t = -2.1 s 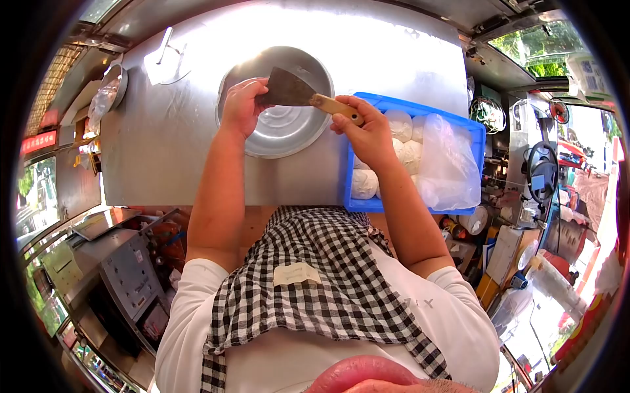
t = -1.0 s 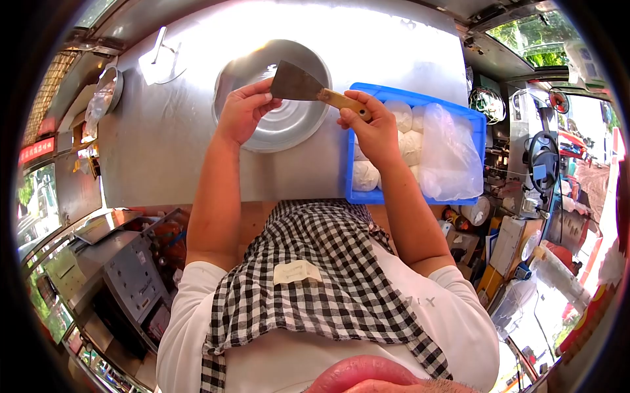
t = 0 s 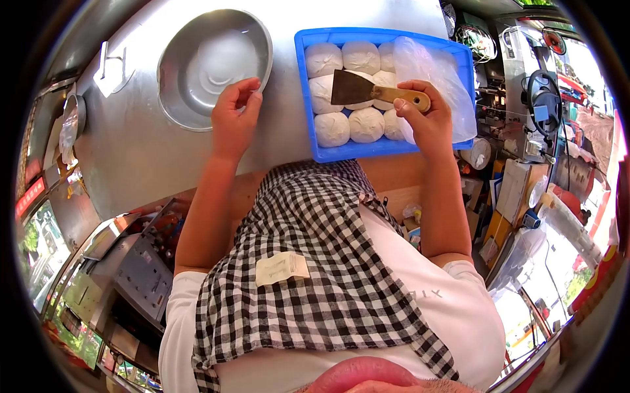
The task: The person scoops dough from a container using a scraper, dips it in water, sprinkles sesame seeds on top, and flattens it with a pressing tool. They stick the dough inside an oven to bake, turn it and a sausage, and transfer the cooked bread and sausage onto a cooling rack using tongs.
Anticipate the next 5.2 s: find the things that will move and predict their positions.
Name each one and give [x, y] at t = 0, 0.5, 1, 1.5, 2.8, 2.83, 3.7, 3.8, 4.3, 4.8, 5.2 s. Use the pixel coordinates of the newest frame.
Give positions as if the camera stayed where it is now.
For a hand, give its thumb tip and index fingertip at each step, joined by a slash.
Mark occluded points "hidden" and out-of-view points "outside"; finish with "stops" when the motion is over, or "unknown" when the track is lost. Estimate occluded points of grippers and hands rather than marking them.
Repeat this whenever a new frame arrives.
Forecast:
metal scraper with wooden handle: [374, 92] [344, 133] [348, 133] [356, 115] [330, 83] [329, 83] [327, 86] [327, 87] [328, 82] [383, 95] [369, 116]
blue plastic dough crate: [384, 93] [392, 94] [392, 93] [387, 78] [378, 74] [377, 73] [375, 74] [376, 74] [382, 75] [387, 78] [385, 80]
white piece of dough: [332, 129] [332, 129] [332, 129] [332, 129] [327, 103] [327, 103] [324, 104] [324, 104] [329, 108] [323, 103] [326, 101]
left hand: [258, 93]/[257, 81] [314, 127]/[314, 123] [313, 123]/[313, 121] [305, 92]/[305, 91] [349, 118]/[332, 95] [349, 118]/[331, 96] [343, 119]/[331, 103] [343, 119]/[331, 103] [344, 120]/[335, 104] [345, 136]/[341, 111] [337, 139]/[342, 114]
right hand: [397, 100]/[400, 86] [347, 141]/[348, 128] [351, 135]/[353, 124] [369, 126]/[361, 111] [340, 82]/[331, 75] [339, 81]/[331, 74] [336, 87]/[329, 78] [335, 89]/[329, 81] [330, 87]/[326, 79] [388, 92]/[395, 86] [375, 117]/[382, 113]

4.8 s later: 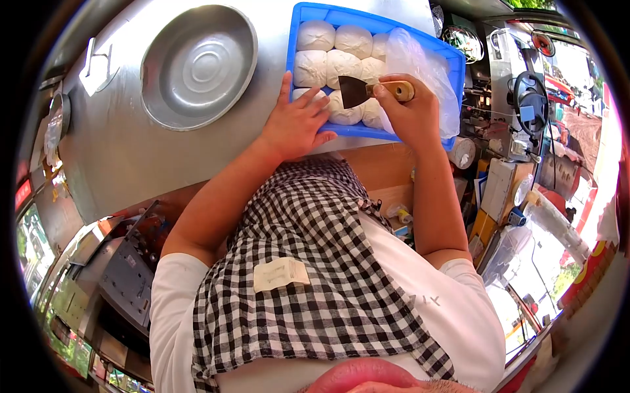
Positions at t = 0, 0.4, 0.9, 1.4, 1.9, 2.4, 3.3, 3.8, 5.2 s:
metal scraper with wooden handle: [371, 91] [356, 113] [355, 116] [350, 113] [355, 112] [359, 111] [345, 106] [350, 111] [307, 52]
white piece of dough: [309, 99] [312, 98] [313, 101] [312, 100] [312, 100] [317, 98] [317, 96] [318, 92] [258, 59]
left hand: [331, 133]/[327, 108] [322, 137]/[328, 111] [317, 133]/[319, 116] [316, 132]/[320, 117] [316, 133]/[319, 118] [317, 132]/[321, 117] [317, 131]/[322, 115] [327, 126]/[328, 104] [259, 59]/[253, 42]
right hand: [377, 89]/[384, 83] [363, 114]/[369, 110] [362, 118]/[369, 114] [354, 112]/[362, 108] [362, 109]/[364, 108] [374, 111]/[386, 112] [356, 107]/[360, 108] [371, 114]/[368, 111] [326, 45]/[333, 44]

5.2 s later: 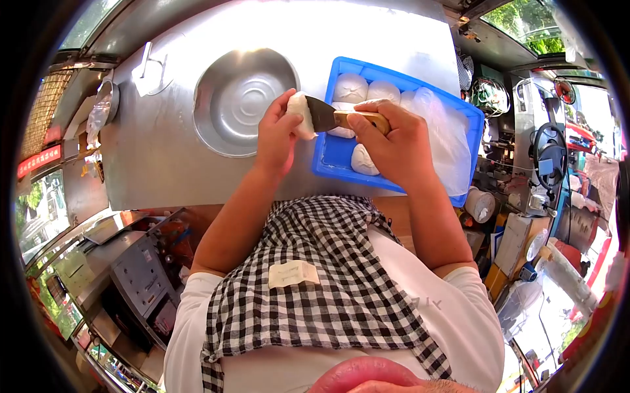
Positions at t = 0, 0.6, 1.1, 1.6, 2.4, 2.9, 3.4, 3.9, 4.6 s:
metal scraper with wooden handle: [340, 118] [300, 92] [279, 98] [271, 101] [208, 101] [182, 110] [182, 112] stops
white piece of dough: [300, 115] [248, 105] [250, 104] [242, 108] [153, 136] [150, 140] stops
left hand: [301, 113]/[297, 94] [240, 113]/[245, 89] [237, 98]/[234, 89] [233, 90]/[242, 94] [155, 132]/[144, 125] [158, 143]/[148, 127] [142, 146]/[132, 135] [129, 153]/[122, 144] [129, 153]/[122, 144]
right hand: [354, 117]/[360, 113] [287, 85]/[295, 87] [263, 86]/[273, 92] [254, 88]/[265, 92] [172, 108]/[181, 105] [156, 121]/[164, 117] [157, 140]/[155, 120] [134, 153]/[133, 132] [136, 137]/[140, 142]

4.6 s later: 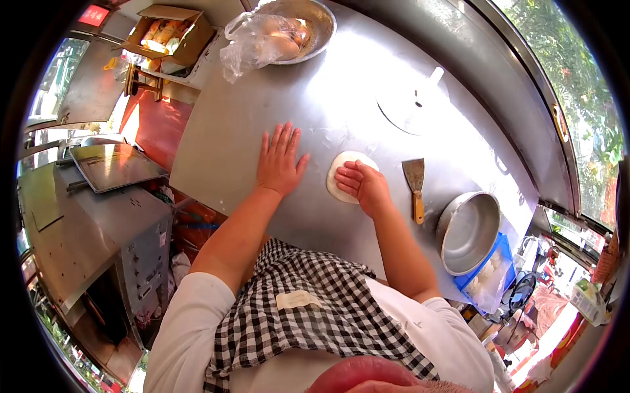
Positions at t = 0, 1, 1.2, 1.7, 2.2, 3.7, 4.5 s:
clear plastic bag of eggs: [266, 41] [248, 26] [262, 11] outside [277, 89] [155, 331] [179, 271]
left hand: [305, 155]/[297, 129] [302, 159]/[292, 131] [301, 160]/[292, 131] [303, 160]/[294, 131] [274, 168]/[260, 143] [199, 311]/[200, 304] [282, 329]/[286, 326]
right hand: [358, 161]/[346, 164] [267, 21]/[267, 16] outside outside [334, 55]/[324, 41] [152, 312]/[151, 309] [179, 260]/[180, 256]

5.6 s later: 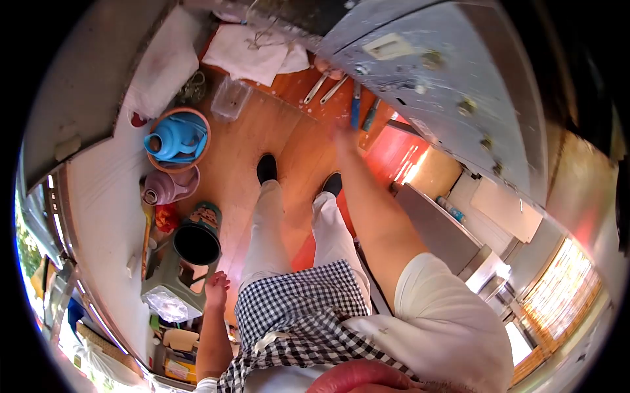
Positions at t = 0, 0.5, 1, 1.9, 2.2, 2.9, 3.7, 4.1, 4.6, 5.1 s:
metal bowl of sesame seeds: [495, 286] [495, 286] [495, 286] [502, 282] [491, 297] [482, 306] stops
left hand: [223, 274]/[224, 272] [196, 239]/[197, 241] [308, 222]/[308, 216] [440, 204]/[434, 198] [484, 206]/[477, 198] [458, 245]/[451, 236] [439, 249]/[433, 239] [452, 265]/[448, 254] [479, 328]/[479, 323] [438, 337]/[446, 334]
right hand: [336, 120]/[335, 124] [443, 255]/[445, 244] [464, 332]/[463, 327] [497, 302]/[491, 297] [484, 316]/[482, 314] [494, 312]/[492, 306] [458, 333]/[457, 329] [453, 344]/[454, 337] [448, 345]/[449, 337] [432, 357]/[432, 350]

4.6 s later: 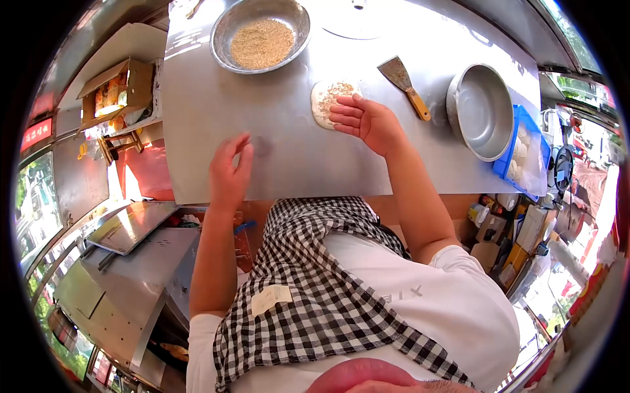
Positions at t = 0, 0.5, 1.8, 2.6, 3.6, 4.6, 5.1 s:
left hand: [249, 147]/[247, 136] [357, 108]/[353, 76] [343, 125]/[332, 89] [300, 133]/[289, 107] [294, 125]/[286, 103] stops
right hand: [358, 96]/[339, 102] [397, 122]/[381, 123] [374, 89]/[357, 94] [315, 116]/[325, 81] [480, 91]/[473, 88] [423, 86]/[416, 90] [370, 81]/[366, 74]

